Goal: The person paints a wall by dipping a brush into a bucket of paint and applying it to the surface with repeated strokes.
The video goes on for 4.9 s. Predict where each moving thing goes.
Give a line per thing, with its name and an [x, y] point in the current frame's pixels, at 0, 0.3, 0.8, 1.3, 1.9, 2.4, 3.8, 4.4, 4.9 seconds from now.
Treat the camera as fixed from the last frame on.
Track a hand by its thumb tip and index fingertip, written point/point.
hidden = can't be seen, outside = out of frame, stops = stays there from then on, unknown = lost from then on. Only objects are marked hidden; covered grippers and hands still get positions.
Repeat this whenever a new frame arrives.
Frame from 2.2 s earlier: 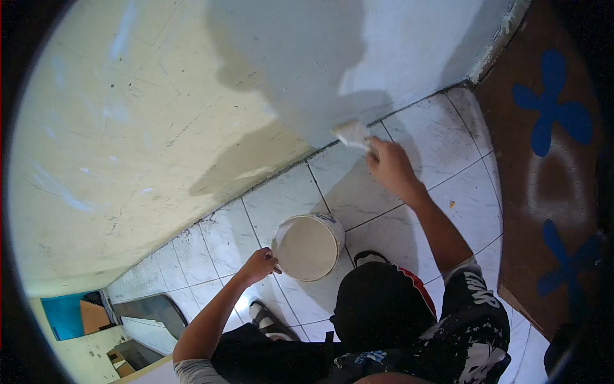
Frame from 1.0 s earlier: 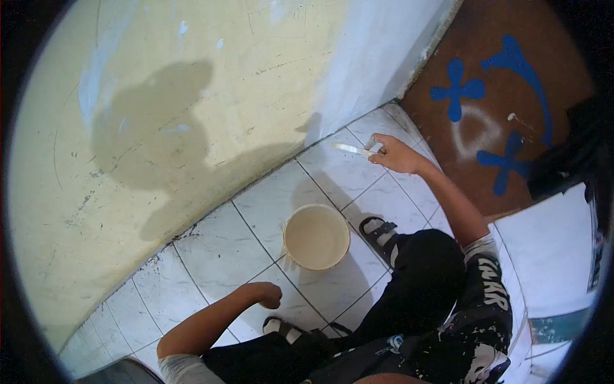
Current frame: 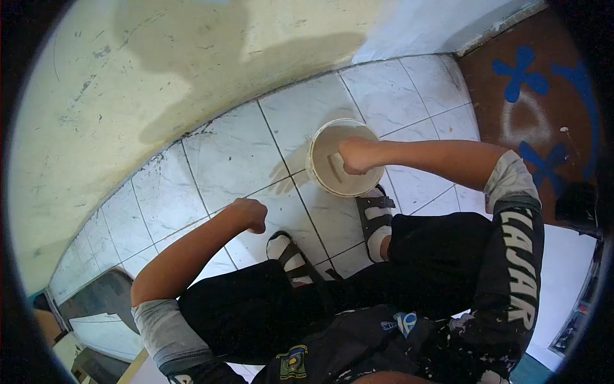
white paintbrush: [342, 163] [340, 157] [340, 157] [337, 155] [356, 153] [383, 153] outside outside outside
left hand: [255, 225]/[252, 222] [258, 222]/[254, 219] [261, 219]/[256, 215] [261, 218]/[256, 214] [262, 218]/[257, 214] [266, 215]/[260, 211] [300, 178]/[282, 175] [302, 183]/[280, 179] [301, 191]/[280, 183]
right hand: [356, 169]/[358, 166] [356, 164]/[355, 162] [353, 162]/[354, 161] [349, 162]/[347, 157] [378, 147]/[388, 150] [409, 147]/[401, 161] [422, 11]/[420, 17] outside [420, 9]/[417, 12]

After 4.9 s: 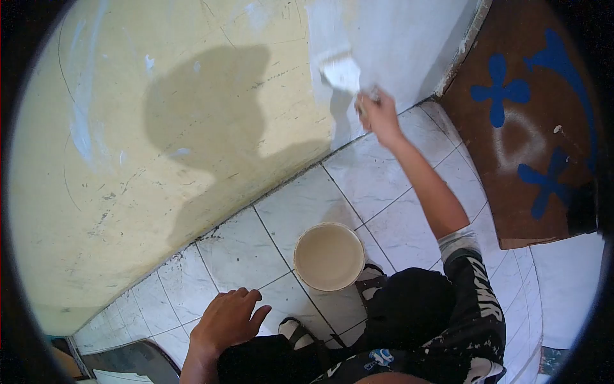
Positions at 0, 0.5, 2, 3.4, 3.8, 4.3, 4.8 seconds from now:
white paintbrush: [345, 76] [356, 93] [417, 11] [370, 69] [379, 49] [361, 45] [344, 128]
right hand: [359, 96]/[359, 99] [368, 97]/[370, 105] outside/[418, 9] [383, 86]/[383, 92] [394, 59]/[394, 66] [376, 64]/[375, 71] [353, 138]/[354, 141]

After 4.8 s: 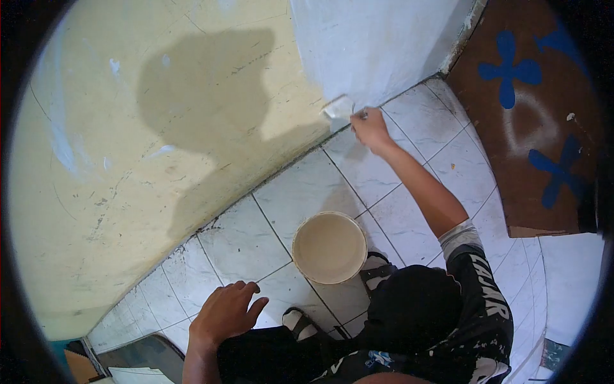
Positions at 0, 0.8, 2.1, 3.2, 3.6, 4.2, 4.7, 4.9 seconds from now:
white paintbrush: [342, 109] [338, 127] [335, 124] [337, 141] [333, 90] [326, 243] [323, 249] [324, 250]
left hand: [265, 301]/[256, 294] [262, 299]/[252, 293] [263, 298]/[253, 290] [262, 297]/[254, 290] [261, 300]/[253, 292] [254, 309]/[245, 298] [254, 314]/[245, 304] [254, 314]/[245, 302]
right hand: [352, 119]/[354, 123] [349, 133]/[350, 135] [343, 130]/[346, 134] [343, 149]/[347, 151] [349, 104]/[351, 108] [341, 244]/[339, 234] [334, 250]/[336, 246] [336, 251]/[338, 247]

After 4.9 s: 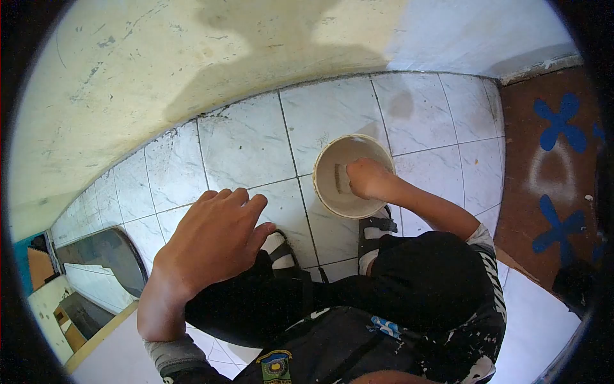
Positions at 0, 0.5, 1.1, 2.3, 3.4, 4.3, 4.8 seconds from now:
white paintbrush: [344, 178] [347, 176] [372, 172] [396, 86] [401, 65] [391, 85] [388, 82]
left hand: [267, 228]/[257, 208] [266, 223]/[256, 204] [266, 216]/[258, 197] [277, 206]/[268, 190] [276, 199]/[264, 185] stops
right hand: [358, 183]/[360, 181] [372, 183]/[364, 170] [406, 181]/[401, 164] [400, 98]/[401, 105] [407, 73]/[407, 80] [394, 95]/[395, 101] [392, 88]/[394, 95]

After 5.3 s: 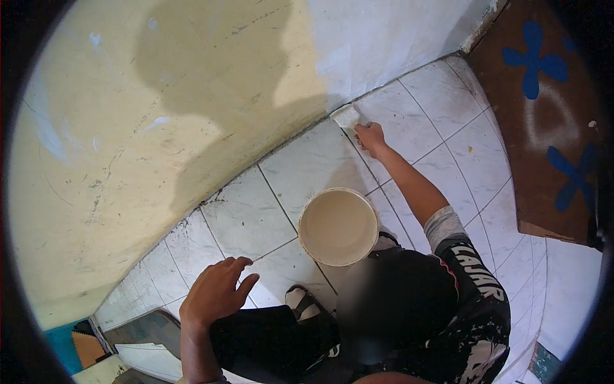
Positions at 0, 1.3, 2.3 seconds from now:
white paintbrush: [348, 119] [344, 113] [342, 105]

